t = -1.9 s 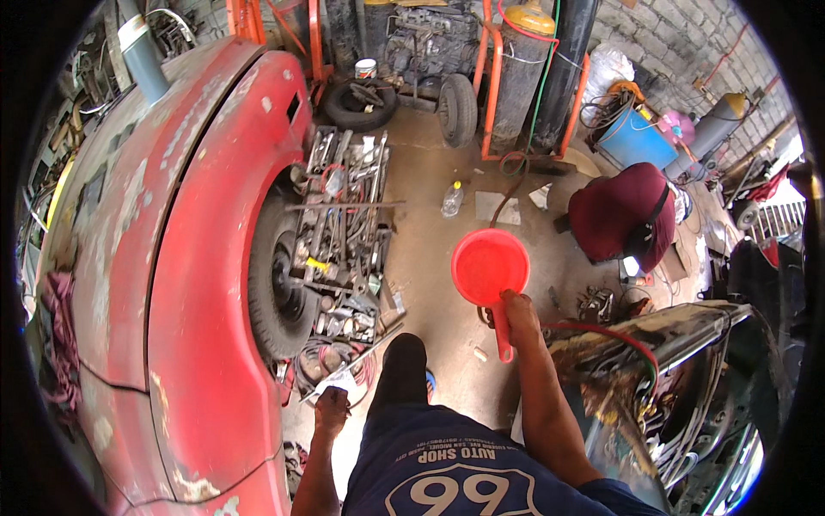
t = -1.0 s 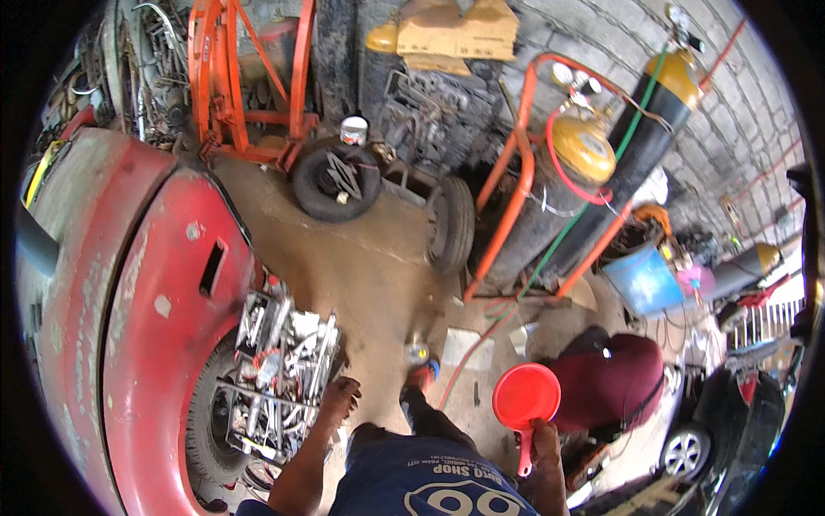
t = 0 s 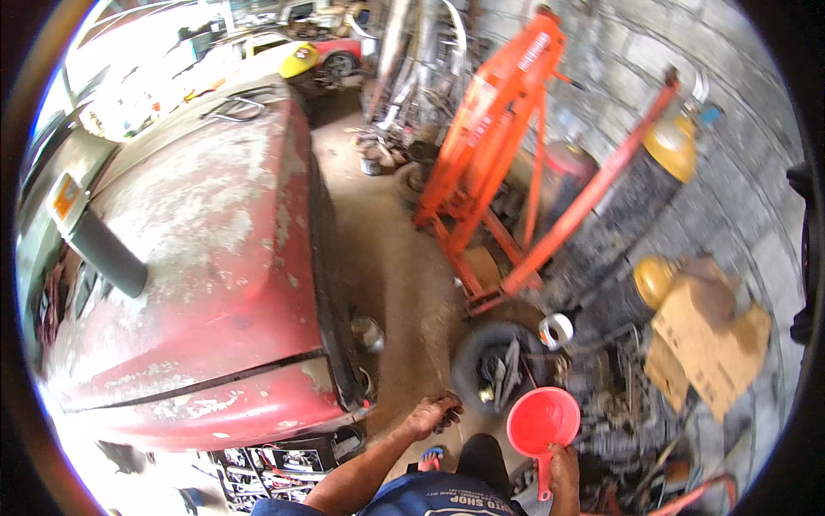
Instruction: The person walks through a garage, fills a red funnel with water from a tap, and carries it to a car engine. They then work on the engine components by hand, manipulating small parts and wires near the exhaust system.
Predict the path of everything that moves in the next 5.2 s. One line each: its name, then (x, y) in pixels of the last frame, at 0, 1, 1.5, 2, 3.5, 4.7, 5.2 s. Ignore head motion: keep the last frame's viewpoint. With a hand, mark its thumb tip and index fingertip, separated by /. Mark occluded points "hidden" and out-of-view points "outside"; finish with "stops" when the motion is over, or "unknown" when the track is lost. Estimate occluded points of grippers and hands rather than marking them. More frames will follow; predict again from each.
red plastic water dipper: (543, 423) (411, 186) (402, 144) (379, 106) (350, 124) stops
left hand: (455, 403)/(460, 406) (379, 240)/(381, 246) (358, 163)/(356, 171) (328, 149)/(326, 154) (335, 101)/(333, 103) (343, 95)/(346, 100) (363, 93)/(363, 96)
right hand: (552, 445)/(546, 445) (425, 192)/(422, 197) (410, 146)/(408, 150) (385, 105)/(384, 109) (346, 128)/(346, 132) (342, 94)/(347, 96) (357, 95)/(359, 98)

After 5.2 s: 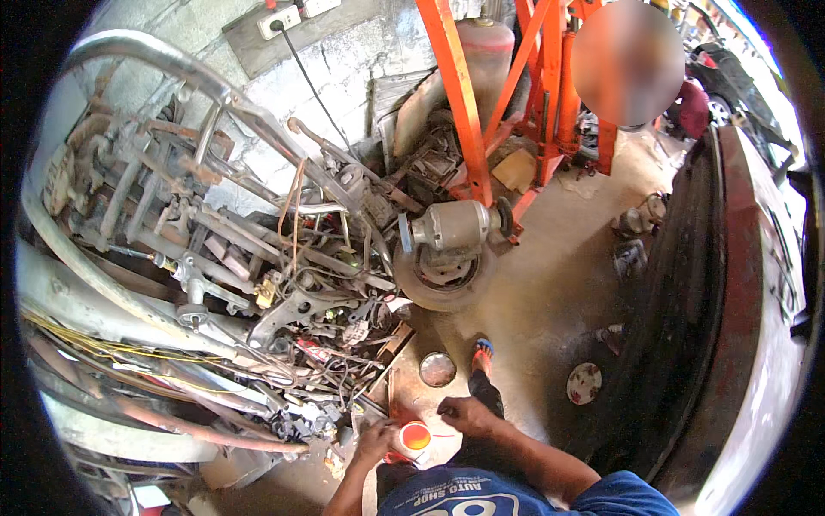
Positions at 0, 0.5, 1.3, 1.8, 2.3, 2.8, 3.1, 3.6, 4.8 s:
rusty metal paint can: (437, 370) (437, 370) (437, 365) (459, 367) (453, 360) (453, 360) hidden hidden hidden
left hand: (393, 427)/(395, 423) (396, 376)/(397, 375) (427, 392)/(425, 389) (462, 402)/(465, 400) (453, 354)/(448, 353) (434, 326)/(433, 325) (417, 290)/(412, 288) (413, 293)/(406, 289) (448, 301)/(442, 293)
right hand: (444, 418)/(443, 409) (518, 327)/(517, 322) (466, 365)/(467, 360) (495, 379)/(494, 378) (487, 347)/(487, 344) (455, 319)/(457, 317) (446, 315)/(447, 313) (470, 254)/(467, 256) (426, 252)/(416, 229)

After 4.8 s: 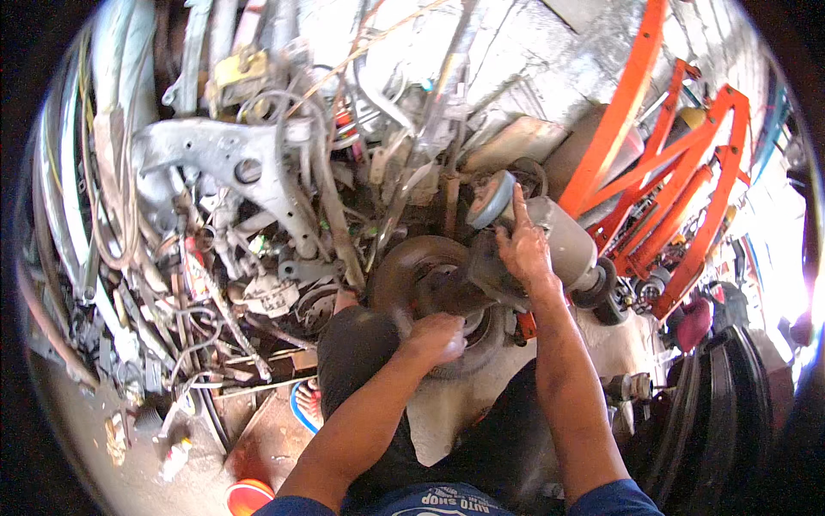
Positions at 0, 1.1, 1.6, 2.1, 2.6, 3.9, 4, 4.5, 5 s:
red plastic water dipper: (250, 499) (217, 492) (171, 385) (426, 372) (419, 420) (421, 412) stops
small metal part: hidden (465, 334) (473, 337) (504, 339) (491, 330) (458, 277) (452, 270) (448, 253) (452, 254)
left hand: (467, 342)/(459, 327) (217, 508)/(212, 503) (139, 410)/(134, 367) (383, 355)/(383, 343) (399, 400)/(400, 394) (458, 270)/(452, 270) (451, 266)/(446, 266) (449, 250)/(442, 255) (453, 253)/(445, 249)
right hand: (506, 239)/(522, 194) (471, 332)/(469, 323) (481, 335)/(478, 325) (503, 337)/(502, 328) (492, 333)/(495, 323) (459, 280)/(461, 269) (460, 275)/(457, 266) (457, 255)/(448, 253) (459, 258)/(452, 255)

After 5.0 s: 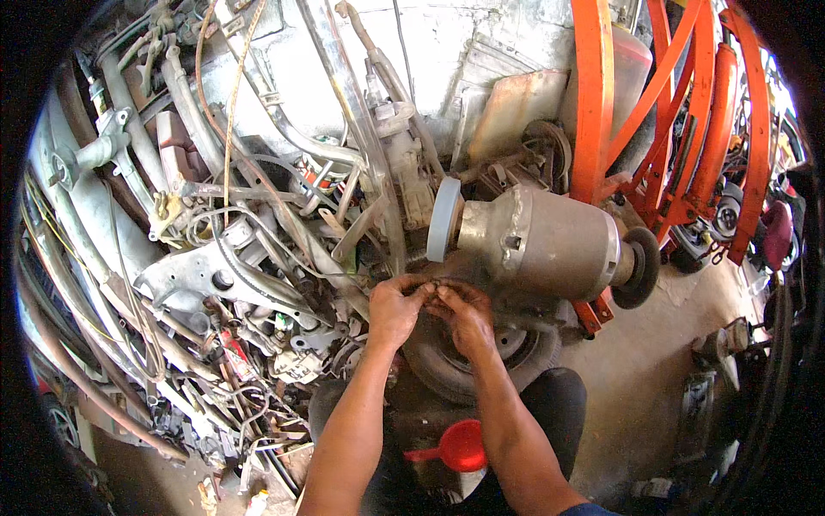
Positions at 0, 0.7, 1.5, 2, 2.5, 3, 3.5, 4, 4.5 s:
small metal part: (434, 286) (436, 279) (437, 277) (436, 273) (435, 270) (437, 271) (436, 269) stops
left hand: (431, 287)/(426, 284) (432, 281)/(429, 280) (434, 280)/(433, 275) (432, 278)/(432, 274) (432, 274)/(431, 271) (432, 275)/(433, 271) (430, 271)/(432, 270) stops
right hand: (443, 289)/(438, 286) (441, 282)/(436, 282) (443, 284)/(441, 278) (442, 280)/(440, 277) (442, 277)/(438, 275) (443, 278)/(441, 275) (443, 273)/(439, 275) stops

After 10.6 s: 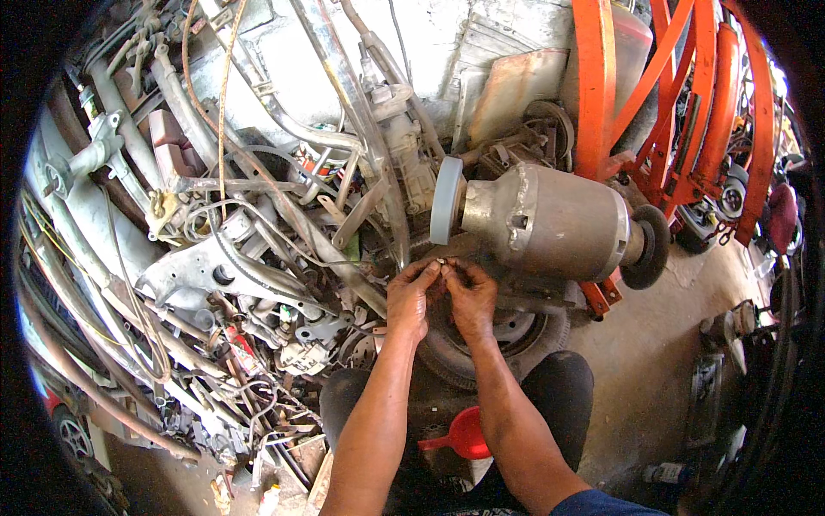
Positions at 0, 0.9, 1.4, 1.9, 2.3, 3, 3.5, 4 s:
right hand: (446, 270)/(449, 263) (445, 254)/(446, 252) (448, 253)/(446, 252) (446, 252)/(446, 250) (447, 252)/(448, 250) (448, 254)/(448, 250) (450, 257)/(451, 254) (447, 271)/(450, 262)

